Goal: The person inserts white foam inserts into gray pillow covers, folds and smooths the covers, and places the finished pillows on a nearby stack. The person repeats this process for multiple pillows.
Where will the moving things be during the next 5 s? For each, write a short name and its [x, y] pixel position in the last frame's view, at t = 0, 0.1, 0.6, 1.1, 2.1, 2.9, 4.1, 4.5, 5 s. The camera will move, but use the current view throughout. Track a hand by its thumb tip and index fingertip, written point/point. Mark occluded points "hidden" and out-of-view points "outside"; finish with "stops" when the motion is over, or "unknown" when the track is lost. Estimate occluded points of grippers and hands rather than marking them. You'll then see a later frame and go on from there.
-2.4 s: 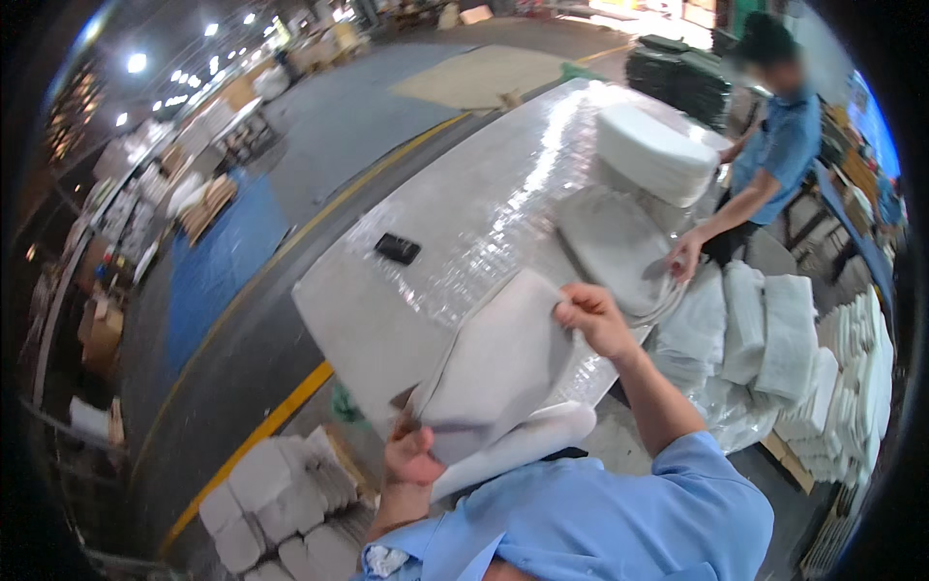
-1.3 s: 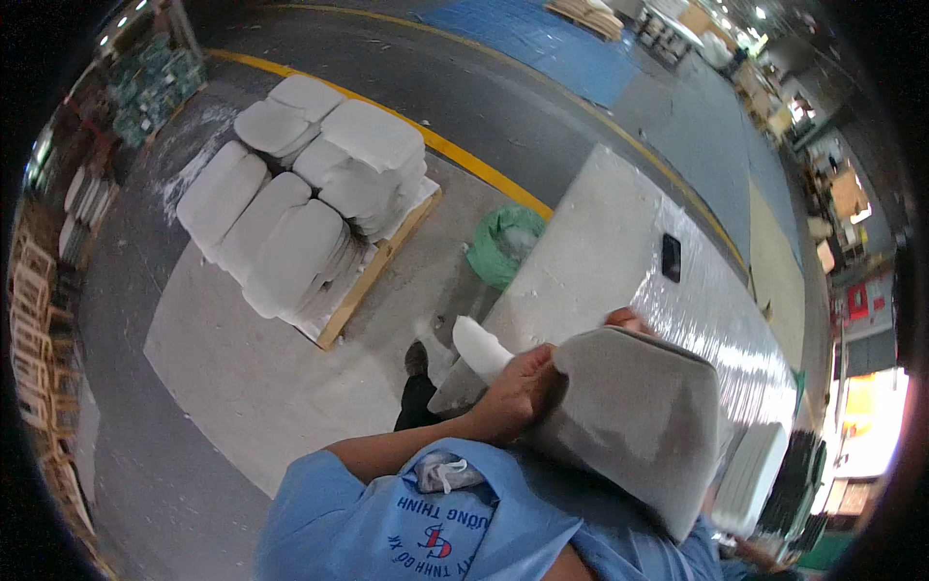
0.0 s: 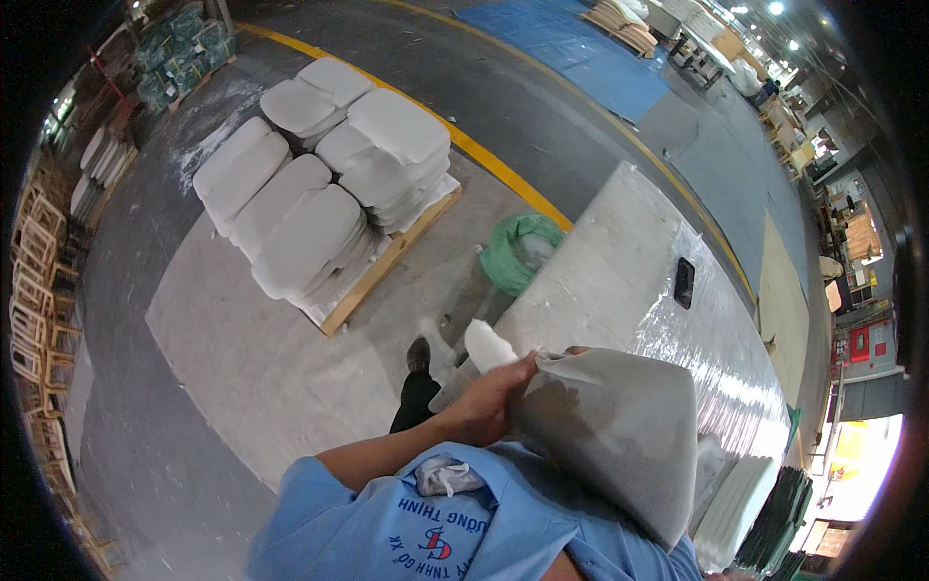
gray fabric pillow cover: [613, 428] [612, 429] [565, 390] [518, 377] [520, 388] [509, 395] [490, 385] [522, 429] [514, 442]
white foam insert: [489, 349] [489, 349] [489, 349] [489, 349] [489, 349] [489, 349] [489, 349] [489, 349] [548, 473]
left hand: [534, 359]/[550, 357] [534, 371]/[549, 380] [481, 331]/[492, 333] [460, 332]/[463, 331] [520, 372]/[524, 369] [516, 400]/[522, 397] [458, 305]/[464, 300] [576, 432]/[578, 446] [524, 472]/[550, 493]
right hand: [573, 374]/[557, 382] [569, 371]/[553, 380] [515, 319]/[506, 324] [492, 309]/[477, 303] [571, 481]/[592, 469] [532, 476]/[533, 449] [528, 478]/[526, 471] [526, 498]/[532, 472] [505, 482]/[519, 480]

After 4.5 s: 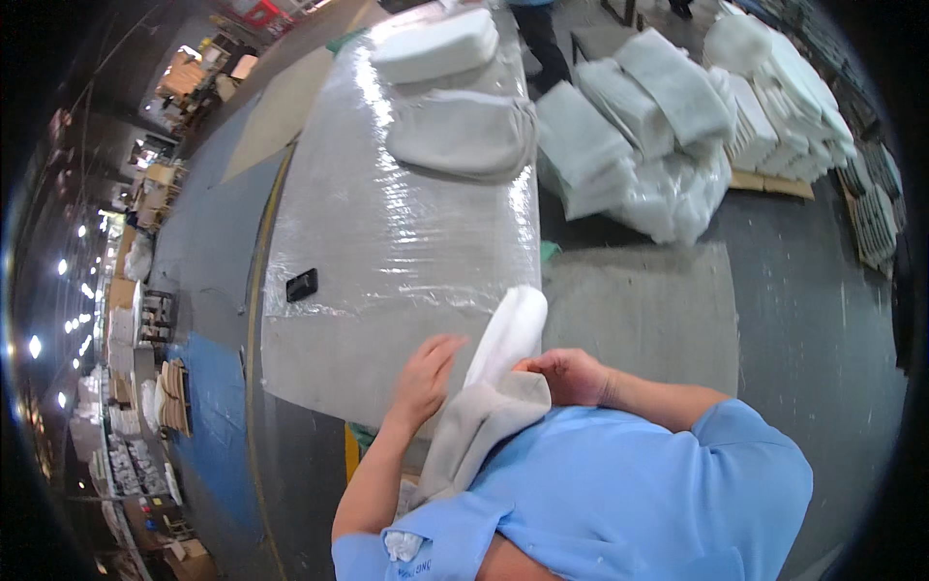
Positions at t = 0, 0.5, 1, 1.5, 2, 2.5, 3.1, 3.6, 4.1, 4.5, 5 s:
gray fabric pillow cover: [472, 428] [479, 443] [470, 466] [469, 459] [463, 443] [470, 427] [458, 429] [456, 422] [454, 411] [439, 404] [444, 412]
left hand: [450, 357]/[461, 339] [505, 400]/[507, 363] [481, 429]/[485, 411] [444, 416]/[449, 398] [496, 391]/[492, 381] [495, 376]/[493, 382] [508, 376]/[501, 372] [509, 372]/[494, 368] [516, 352]/[507, 353] [509, 369]/[488, 370] [503, 381]/[492, 375]
right hand: [533, 361]/[506, 377] [528, 399]/[518, 388] [529, 411]/[522, 409] [529, 409]/[519, 406] [512, 390]/[509, 362] [524, 397]/[516, 386] [518, 370]/[513, 375] [515, 371]/[516, 378] [514, 370]/[507, 376] [512, 375]/[522, 369] [513, 391]/[517, 384]

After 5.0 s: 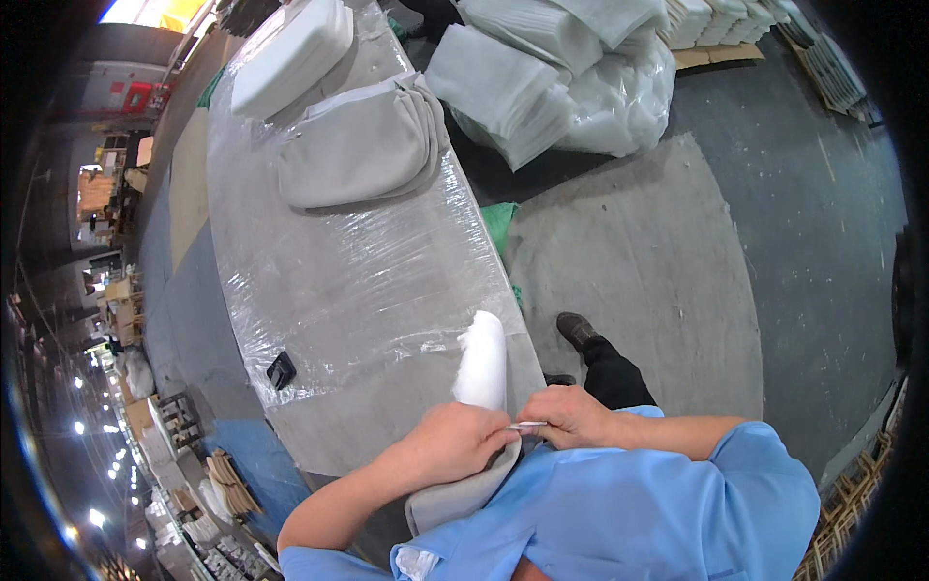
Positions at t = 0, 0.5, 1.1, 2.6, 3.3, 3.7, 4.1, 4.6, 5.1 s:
gray fabric pillow cover: [462, 494] [464, 458] [475, 418] [494, 404] [523, 403] [511, 419] [485, 456] [376, 410] [454, 422]
white foam insert: [482, 363] [479, 349] [487, 323] [506, 312] [522, 297] hidden hidden hidden hidden
left hand: [509, 446]/[495, 442] [492, 387]/[497, 370] [491, 337]/[490, 330] [490, 324]/[495, 325] [478, 404]/[472, 401] [472, 484]/[477, 480] [493, 442]/[492, 430] [365, 423]/[371, 412] [421, 364]/[433, 364]
right hand: [523, 441]/[525, 430] [502, 393]/[491, 380] [496, 339]/[494, 341] [508, 314]/[509, 329] [538, 299]/[537, 305] [484, 377]/[484, 339] [494, 484]/[455, 465] [376, 437]/[351, 402] [461, 468]/[468, 422]

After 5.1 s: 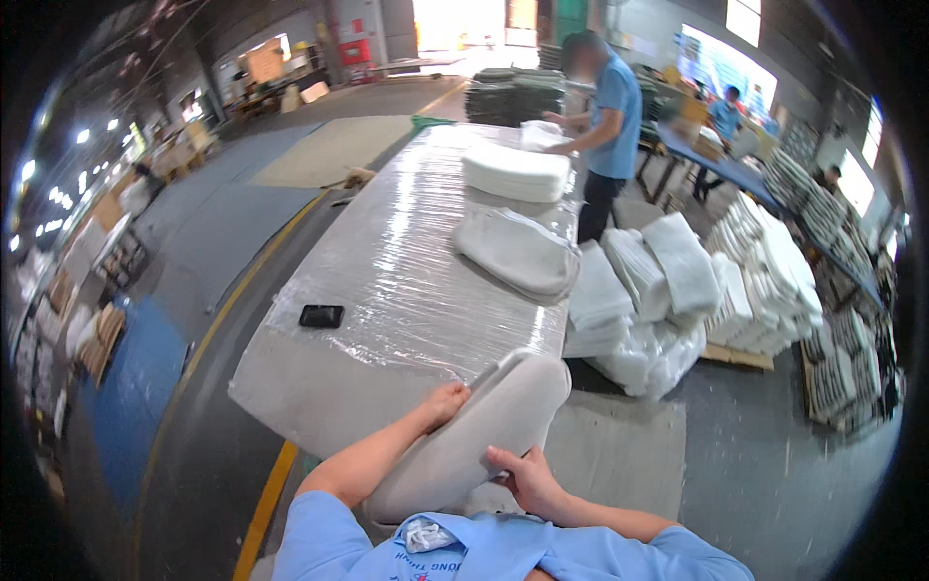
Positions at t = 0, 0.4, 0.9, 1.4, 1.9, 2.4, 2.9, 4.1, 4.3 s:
gray fabric pillow cover: [472, 436] [476, 466] [480, 484] [486, 491] [488, 488] [482, 474] [455, 454] [532, 479] [535, 480]
white foam insert: hidden hidden [511, 423] [509, 426] [503, 429] [501, 425] [515, 414] [560, 432] [561, 434]
left hand: [469, 388]/[471, 398] [474, 430]/[466, 429] [495, 442]/[490, 440] [493, 443]/[490, 444] [493, 442]/[490, 442] [500, 428]/[496, 432] [484, 416]/[487, 421] [543, 427]/[527, 435] [548, 425]/[533, 433]
right hand: [488, 449]/[499, 432] [554, 471]/[550, 472] [521, 421]/[524, 423] [528, 425]/[530, 429] [516, 431]/[517, 432] [511, 422]/[503, 421] [516, 441]/[517, 432] [569, 438]/[538, 439] [566, 444]/[535, 446]

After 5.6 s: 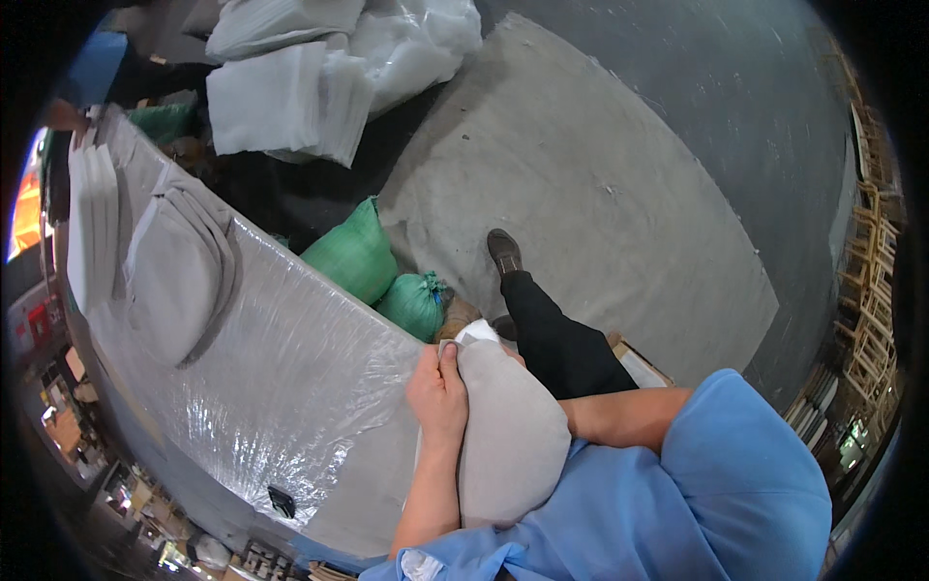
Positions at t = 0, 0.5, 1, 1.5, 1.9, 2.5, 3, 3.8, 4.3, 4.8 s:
gray fabric pillow cover: [508, 436] [482, 448] [507, 443] [513, 433] [513, 423] [484, 437] [491, 438] [481, 443] [502, 438] [522, 418]
white foam insert: [478, 333] [460, 335] [465, 354] hidden hidden hidden hidden hidden hidden hidden
left hand: [448, 344]/[446, 366] [433, 357]/[434, 365] [463, 364]/[456, 364] [471, 340]/[461, 350] [464, 332]/[455, 342] [453, 347]/[450, 327] [473, 358]/[489, 341] [471, 312]/[475, 282] [467, 311]/[461, 273] [442, 308]/[441, 275]
right hand: [485, 342]/[478, 350] [493, 293]/[489, 298] [482, 351]/[482, 344] [478, 338]/[490, 335] [467, 324]/[483, 327] [463, 334]/[465, 348] [456, 340]/[452, 353] [516, 292]/[489, 282] [520, 274]/[493, 265] [487, 323]/[486, 327]

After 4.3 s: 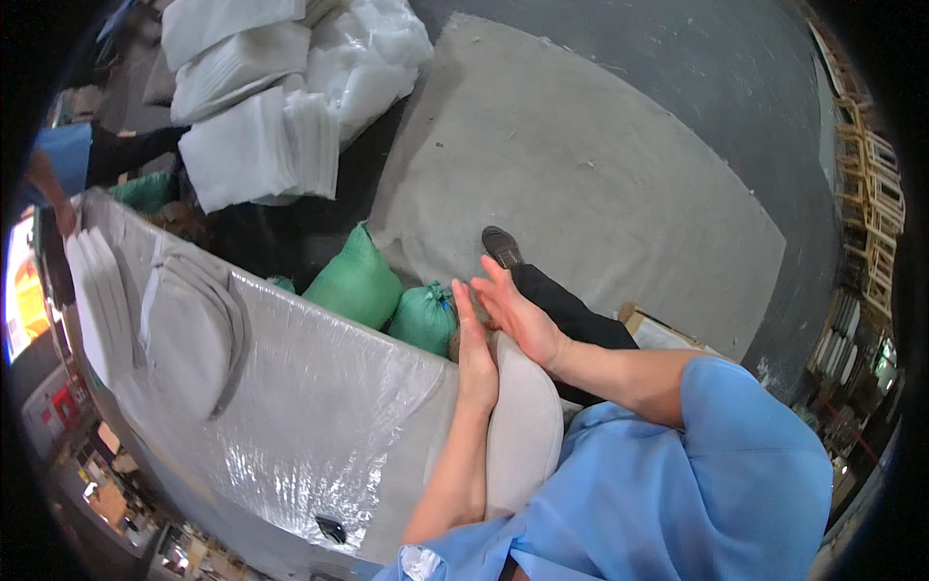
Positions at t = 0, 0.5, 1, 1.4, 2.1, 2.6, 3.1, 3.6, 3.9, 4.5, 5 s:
gray fabric pillow cover: [523, 431] [542, 409] [551, 387] [550, 385] [503, 446] [383, 493] [460, 481] [476, 454] [487, 458] [504, 452] [499, 442]
white foam insert: hidden hidden hidden hidden [419, 497] [226, 487] [466, 364] [491, 333] hidden hidden hidden
left hand: [463, 316]/[455, 280] [443, 318]/[439, 286] [438, 312]/[435, 279] [448, 303]/[443, 274] [461, 534]/[466, 505] [412, 553]/[374, 528] [473, 530]/[424, 503] [455, 390]/[438, 350] [514, 338]/[500, 343] [513, 360]/[494, 345] [509, 343]/[497, 343]
right hand: [509, 271]/[486, 266] [489, 323]/[491, 327] [494, 332]/[482, 327] [481, 329]/[481, 334] [504, 352]/[515, 347] [494, 419]/[464, 362] [479, 406]/[479, 384] [512, 361]/[505, 371] [511, 363]/[504, 372] [515, 363]/[507, 375] [513, 341]/[507, 361]

